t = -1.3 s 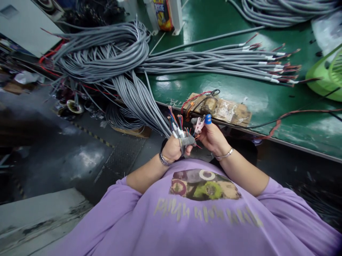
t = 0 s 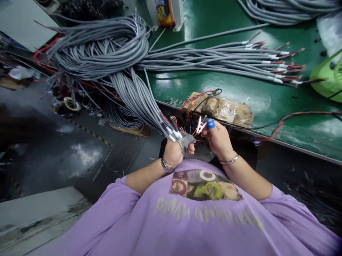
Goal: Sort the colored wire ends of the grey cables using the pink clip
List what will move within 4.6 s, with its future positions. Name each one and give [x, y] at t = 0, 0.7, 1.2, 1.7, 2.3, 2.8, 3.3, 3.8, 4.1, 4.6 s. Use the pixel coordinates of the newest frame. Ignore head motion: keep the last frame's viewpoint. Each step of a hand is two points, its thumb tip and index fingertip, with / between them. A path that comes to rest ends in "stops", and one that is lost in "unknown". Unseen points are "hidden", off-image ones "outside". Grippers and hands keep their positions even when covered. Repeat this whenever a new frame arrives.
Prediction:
left hand: [194, 135]/[193, 141] [194, 139]/[192, 144] [201, 147]/[195, 154] [195, 141]/[192, 148] [198, 141]/[195, 148] [195, 136]/[194, 142] [195, 137]/[194, 143] [191, 140]/[190, 146] [193, 134]/[189, 136] [193, 132]/[192, 133]
right hand: [209, 118]/[203, 126] [215, 116]/[198, 126] [197, 142]/[198, 143] [210, 122]/[199, 130] [212, 115]/[200, 127] [208, 116]/[202, 124] [210, 114]/[196, 123] [215, 115]/[202, 126] [208, 116]/[200, 126] [206, 115]/[199, 122]

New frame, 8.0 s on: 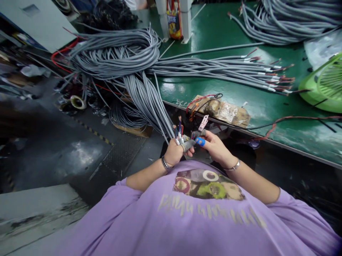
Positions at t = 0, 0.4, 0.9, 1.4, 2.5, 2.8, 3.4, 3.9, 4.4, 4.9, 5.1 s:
left hand: [196, 141]/[192, 148] [196, 139]/[194, 146] [197, 137]/[191, 145] [198, 140]/[193, 147] [200, 139]/[192, 145] [200, 137]/[193, 143] [200, 139]/[194, 145] [202, 137]/[195, 143] [201, 138]/[195, 143] [199, 138]/[192, 144] [200, 135]/[194, 141]
right hand: [195, 140]/[195, 139] [197, 137]/[200, 140] [202, 134]/[200, 139] [197, 135]/[198, 138] [207, 119]/[201, 128] [213, 113]/[201, 125] [216, 111]/[199, 123] [212, 114]/[202, 124] stops

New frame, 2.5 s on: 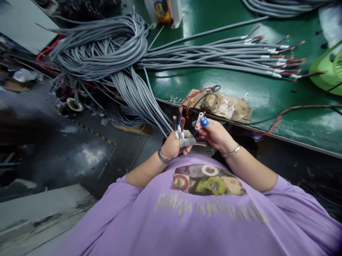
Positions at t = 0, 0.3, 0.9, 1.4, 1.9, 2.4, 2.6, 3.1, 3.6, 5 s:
left hand: [196, 141]/[189, 146] [197, 138]/[190, 143] [197, 140]/[191, 145] [198, 137]/[192, 144] [197, 138]/[192, 144] [195, 139]/[189, 145] [196, 136]/[191, 141] [196, 135]/[192, 141] [196, 135]/[192, 141] [190, 135]/[188, 141]
right hand: [203, 118]/[198, 127] [209, 110]/[197, 123] [212, 107]/[196, 121] [209, 112]/[198, 122] [208, 109]/[196, 119] [206, 111]/[196, 122] [208, 111]/[197, 122] [206, 110]/[197, 119] [206, 109]/[196, 119] [198, 132]/[196, 132]

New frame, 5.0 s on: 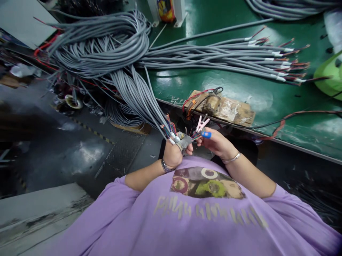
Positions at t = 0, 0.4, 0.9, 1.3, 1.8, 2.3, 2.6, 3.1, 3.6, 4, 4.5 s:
left hand: [191, 137]/[189, 143] [197, 137]/[193, 145] [195, 140]/[191, 147] [194, 136]/[191, 142] [195, 136]/[191, 144] [192, 140]/[188, 146] [194, 136]/[190, 142] [195, 136]/[192, 143] [194, 137]/[191, 143] [193, 143]/[190, 148] [201, 145]/[195, 151]
right hand: [200, 134]/[197, 134] [210, 113]/[198, 124] [216, 111]/[199, 123] [208, 118]/[202, 125] [210, 112]/[198, 121] [212, 113]/[198, 122] [210, 117]/[200, 123] [208, 116]/[200, 121] [210, 116]/[201, 121] [210, 124]/[198, 135] [196, 140]/[196, 141]

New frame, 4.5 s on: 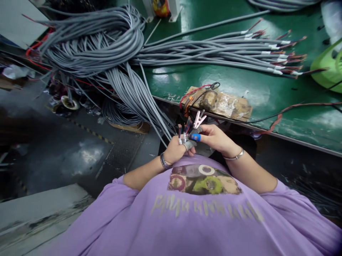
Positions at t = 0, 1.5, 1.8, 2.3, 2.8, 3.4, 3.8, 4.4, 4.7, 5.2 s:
left hand: [199, 142]/[194, 148] [191, 137]/[189, 144] [189, 134]/[189, 140] [186, 134]/[184, 139] [185, 134]/[184, 138] [186, 134]/[185, 139] [186, 134]/[183, 139] [193, 134]/[190, 138] stops
right hand: [194, 137]/[194, 138] [190, 132]/[192, 135] [189, 132]/[195, 134] [190, 134]/[193, 135] [190, 135]/[195, 137] [189, 134]/[194, 136] [207, 115]/[200, 125] [208, 113]/[191, 125] [209, 112]/[193, 123] [208, 110]/[195, 121]

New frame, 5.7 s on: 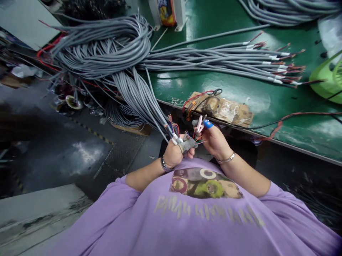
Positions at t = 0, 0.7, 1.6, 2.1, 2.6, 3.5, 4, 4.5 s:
right hand: [206, 119]/[199, 128] [207, 114]/[198, 123] [210, 115]/[200, 125] [209, 112]/[199, 121] [209, 113]/[198, 123] [208, 114]/[201, 121] [207, 116]/[198, 124] unknown

